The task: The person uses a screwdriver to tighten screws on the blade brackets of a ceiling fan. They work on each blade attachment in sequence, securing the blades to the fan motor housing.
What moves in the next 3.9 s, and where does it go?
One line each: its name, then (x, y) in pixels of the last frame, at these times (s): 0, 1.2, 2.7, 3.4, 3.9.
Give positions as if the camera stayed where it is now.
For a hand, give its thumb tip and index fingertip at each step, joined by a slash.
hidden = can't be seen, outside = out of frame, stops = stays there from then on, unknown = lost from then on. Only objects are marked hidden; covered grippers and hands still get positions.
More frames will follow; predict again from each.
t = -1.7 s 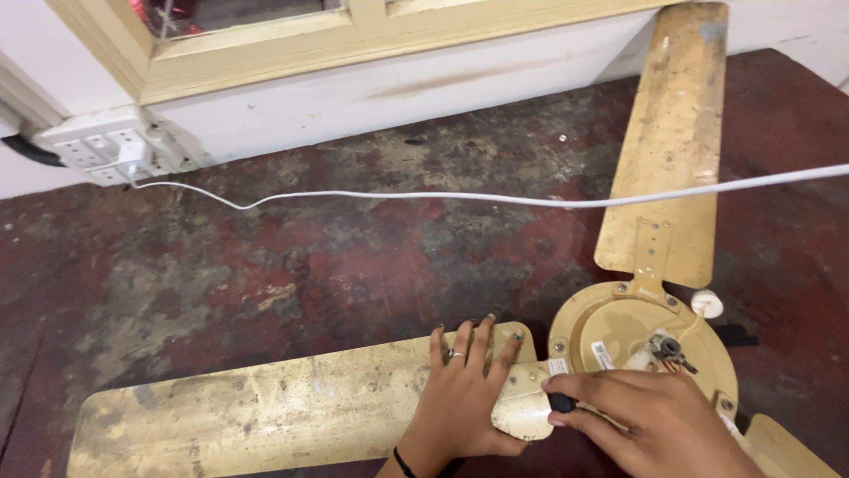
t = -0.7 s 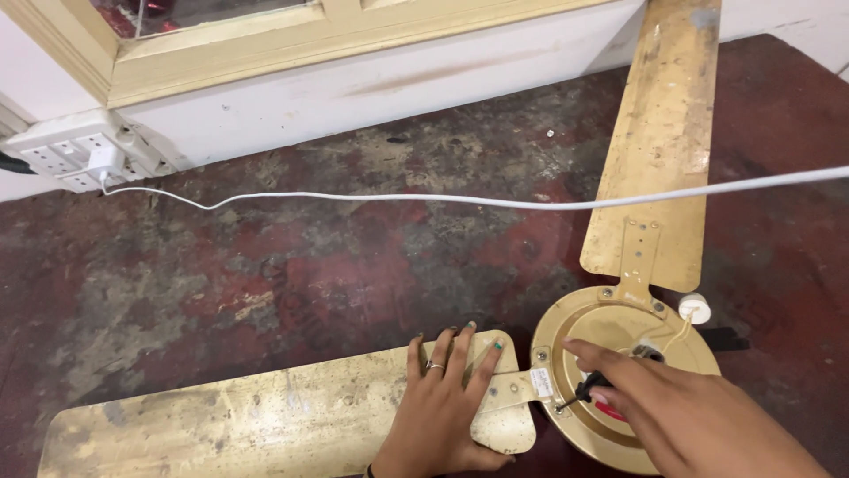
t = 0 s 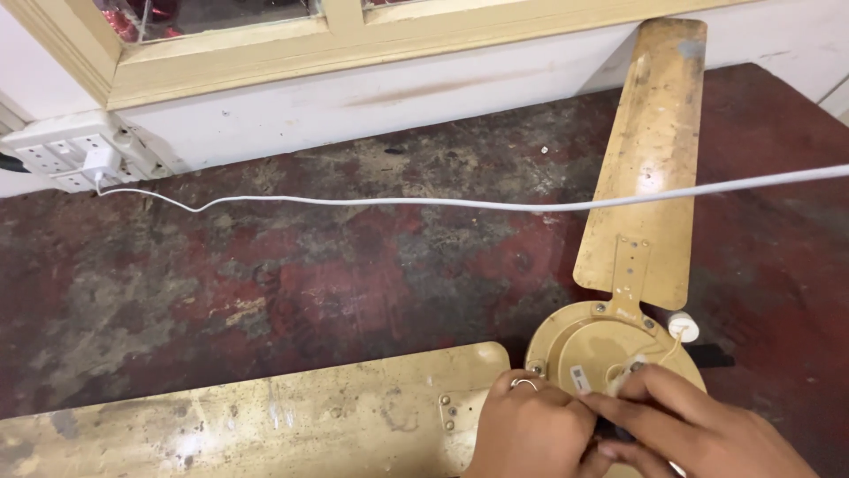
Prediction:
black-handled screwdriver: (606, 430) hidden (603, 434) (593, 417) (592, 402)
left hand: (595, 453)/(571, 427) (616, 446)/(583, 445) (499, 334)/(456, 362) stops
right hand: (618, 452)/(588, 399) (647, 475)/(628, 435) (649, 473)/(634, 443) (629, 446)/(610, 408) (632, 417)/(612, 380)

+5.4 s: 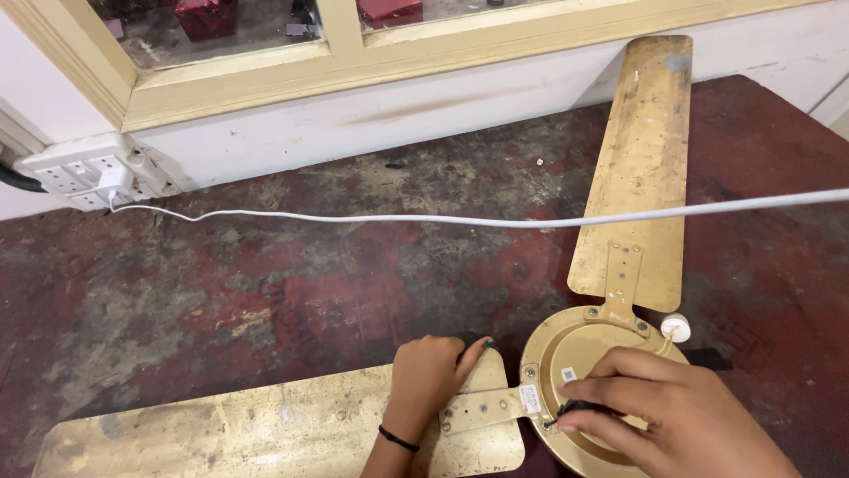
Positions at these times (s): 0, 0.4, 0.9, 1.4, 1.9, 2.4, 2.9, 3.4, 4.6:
right hand: (578, 429)/(572, 403) (568, 421)/(556, 388) (571, 437)/(564, 409) (589, 419)/(557, 373) (590, 428)/(568, 394) (609, 414)/(580, 379) (593, 400)/(566, 365) (612, 408)/(582, 377) (602, 408)/(589, 376)

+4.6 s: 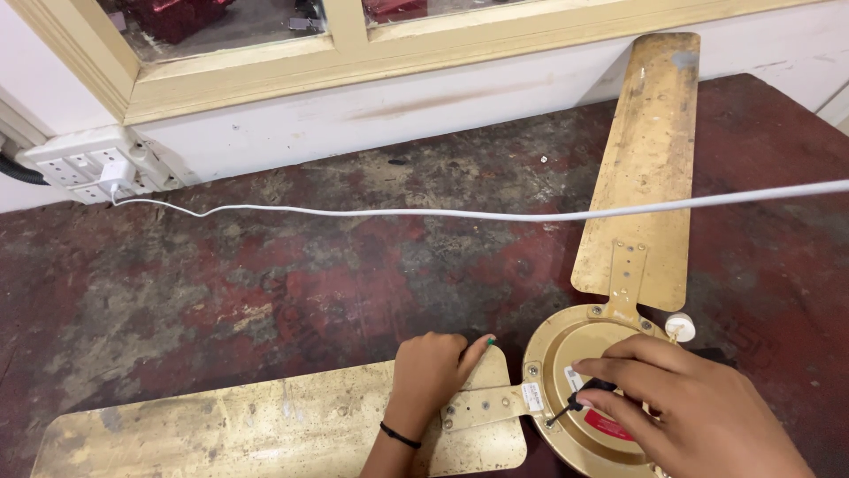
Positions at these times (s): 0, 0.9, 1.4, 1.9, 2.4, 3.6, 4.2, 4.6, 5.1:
black-handled screwdriver: (582, 397) (575, 414) (575, 392) (577, 374) (570, 359) (557, 352) (557, 348) stops
right hand: (604, 405)/(591, 374) (589, 435)/(583, 404) (606, 406)/(586, 374) (610, 394)/(601, 361) (596, 368)/(585, 338) (563, 364)/(570, 343) (566, 350)/(579, 338) (576, 336)/(565, 313) (555, 344)/(563, 316)

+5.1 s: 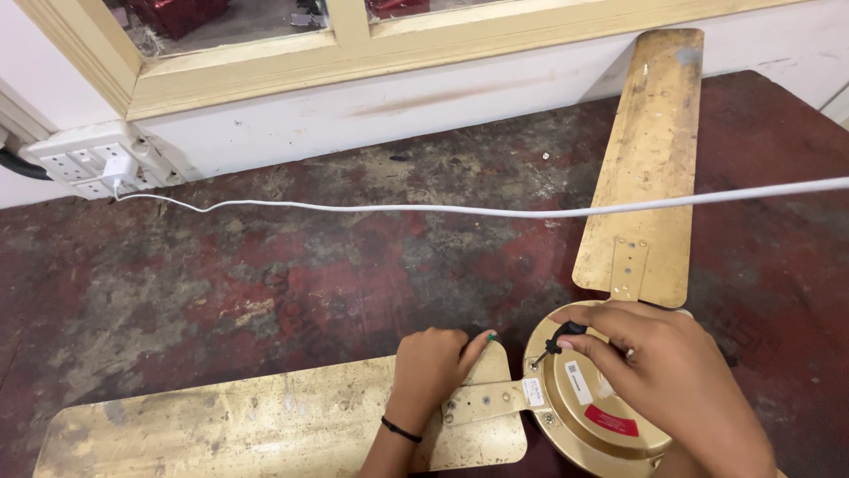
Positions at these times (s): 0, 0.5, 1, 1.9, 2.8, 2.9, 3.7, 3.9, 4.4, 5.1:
left hand: (491, 338)/(452, 367) (492, 338)/(453, 368) (492, 338)/(454, 367) (493, 337)/(453, 367) (491, 337)/(453, 366) (491, 337)/(453, 365) (403, 286)/(421, 282) (430, 300)/(434, 308) (470, 324)/(450, 351) (469, 324)/(450, 351)
right hand: (559, 340)/(567, 313) (578, 330)/(584, 313) (577, 332)/(600, 307) (569, 323)/(596, 303) (558, 340)/(593, 327) (552, 337)/(588, 323) (563, 330)/(577, 317) (570, 325)/(568, 306) (540, 325)/(558, 315) (536, 314)/(563, 306)

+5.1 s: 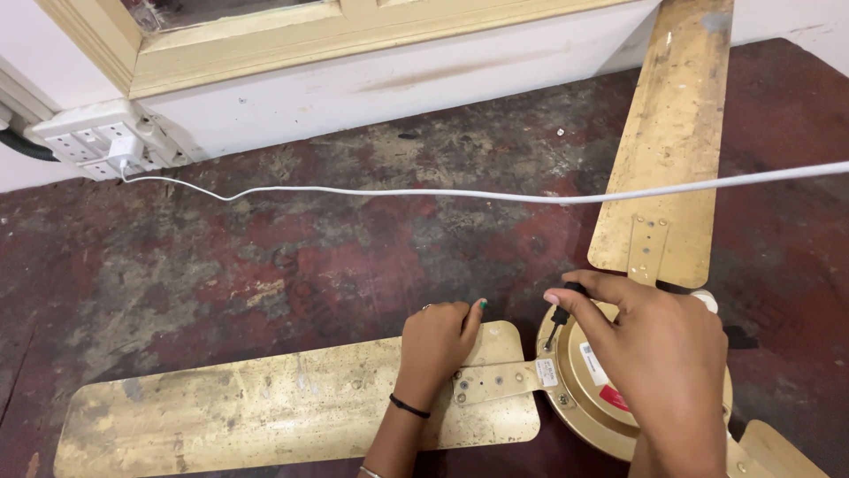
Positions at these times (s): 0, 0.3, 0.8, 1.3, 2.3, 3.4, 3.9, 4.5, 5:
black-handled screwdriver: (562, 311) (574, 326) (567, 318) (576, 300) (595, 363) (601, 371) (599, 370) (587, 357) (578, 359)
right hand: (552, 293)/(580, 284) (561, 330)/(579, 314) (564, 301)/(583, 296) (573, 270)/(598, 259) (601, 364)/(615, 342) (613, 371)/(627, 348) (610, 371)/(622, 349) (595, 355)/(609, 341) (569, 359)/(583, 336)

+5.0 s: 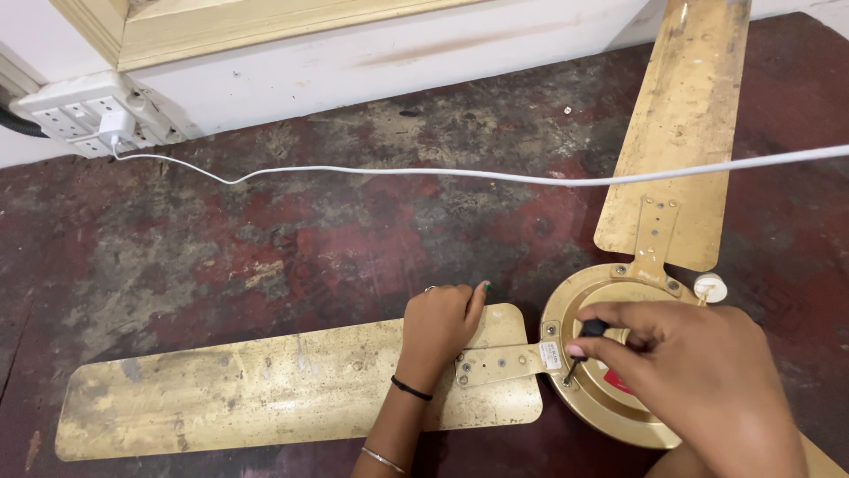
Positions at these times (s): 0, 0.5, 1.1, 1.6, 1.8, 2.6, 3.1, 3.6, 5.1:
black-handled screwdriver: (585, 341) (598, 360) (602, 371) (606, 382) (606, 377) (607, 377) (619, 391) (601, 416) (651, 375)
right hand: (576, 342)/(590, 318) (612, 370)/(610, 341) (611, 386)/(614, 353) (612, 395)/(622, 366) (617, 390)/(612, 350) (620, 381)/(620, 352) (618, 398)/(621, 387) (621, 421)/(585, 420) (740, 354)/(680, 372)

